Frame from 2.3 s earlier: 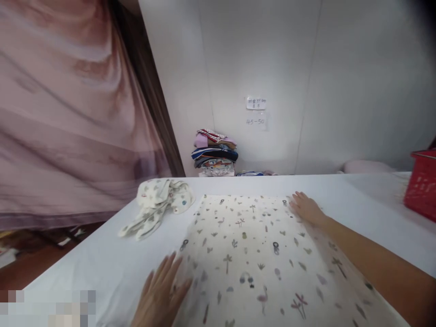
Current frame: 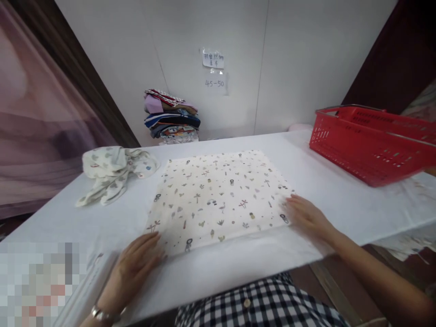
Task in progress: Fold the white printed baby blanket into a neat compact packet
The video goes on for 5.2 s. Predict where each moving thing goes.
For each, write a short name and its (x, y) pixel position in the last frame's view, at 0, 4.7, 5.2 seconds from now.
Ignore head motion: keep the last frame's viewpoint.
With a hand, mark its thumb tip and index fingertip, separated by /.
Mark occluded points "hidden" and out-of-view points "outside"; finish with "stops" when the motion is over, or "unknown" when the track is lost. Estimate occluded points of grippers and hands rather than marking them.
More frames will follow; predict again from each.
right hand: (293, 213)/(286, 202) (236, 173)/(238, 165) (233, 158)/(236, 155)

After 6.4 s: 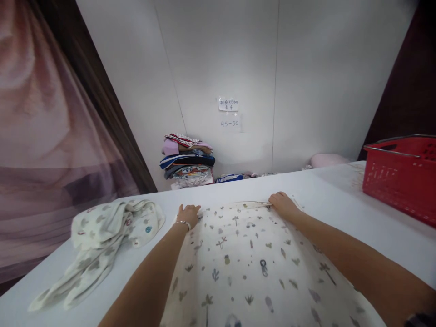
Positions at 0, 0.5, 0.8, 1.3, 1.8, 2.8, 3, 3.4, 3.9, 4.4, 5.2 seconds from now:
left hand: (196, 215)/(200, 209) (192, 219)/(196, 218) (198, 217)/(202, 211) (198, 218)/(202, 218) (213, 212)/(215, 209) (216, 213)/(216, 212) (215, 214)/(216, 210) (213, 216)/(216, 209) (211, 218)/(212, 215) (213, 212)/(214, 213) (212, 217)/(215, 213)
right hand: (273, 203)/(271, 205) (274, 205)/(267, 203) (269, 204)/(263, 204) (272, 208)/(267, 211) (261, 206)/(257, 207) (257, 207)/(255, 208) (256, 207)/(255, 208) (258, 208)/(256, 209) (258, 210)/(256, 212) (255, 207)/(255, 210) (254, 209)/(254, 210)

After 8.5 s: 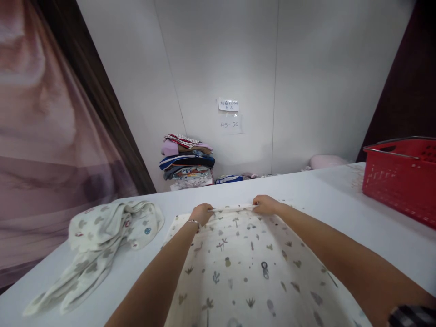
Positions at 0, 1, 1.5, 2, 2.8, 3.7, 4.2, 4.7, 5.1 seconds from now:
white printed baby blanket: (252, 277) (253, 277) (253, 278) (252, 275) (252, 273) (251, 267) (250, 267) (252, 266) (256, 275)
left hand: (212, 212)/(213, 211) (216, 213)/(213, 211) (215, 210)/(213, 208) (215, 209)/(211, 210) (215, 205)/(211, 210) (242, 213)/(239, 205) (241, 213)/(239, 205) (241, 213)/(238, 204) (244, 220)/(241, 210)
right hand: (255, 210)/(254, 209) (257, 206)/(254, 206) (257, 204)/(254, 203) (255, 201)/(253, 201) (244, 201)/(245, 202) (270, 201)/(271, 198) (289, 194)/(289, 190) (295, 201)/(299, 203) (295, 215)/(294, 207)

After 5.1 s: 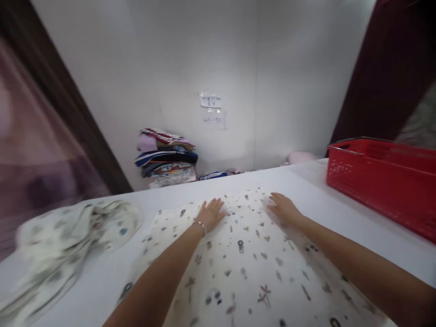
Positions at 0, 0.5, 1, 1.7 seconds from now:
left hand: (224, 214)/(223, 204) (199, 220)/(192, 211) (171, 213)/(168, 210) (174, 215)/(168, 208)
right hand: (270, 206)/(270, 199) (273, 230)/(270, 216) (205, 228)/(205, 214) (182, 222)/(186, 211)

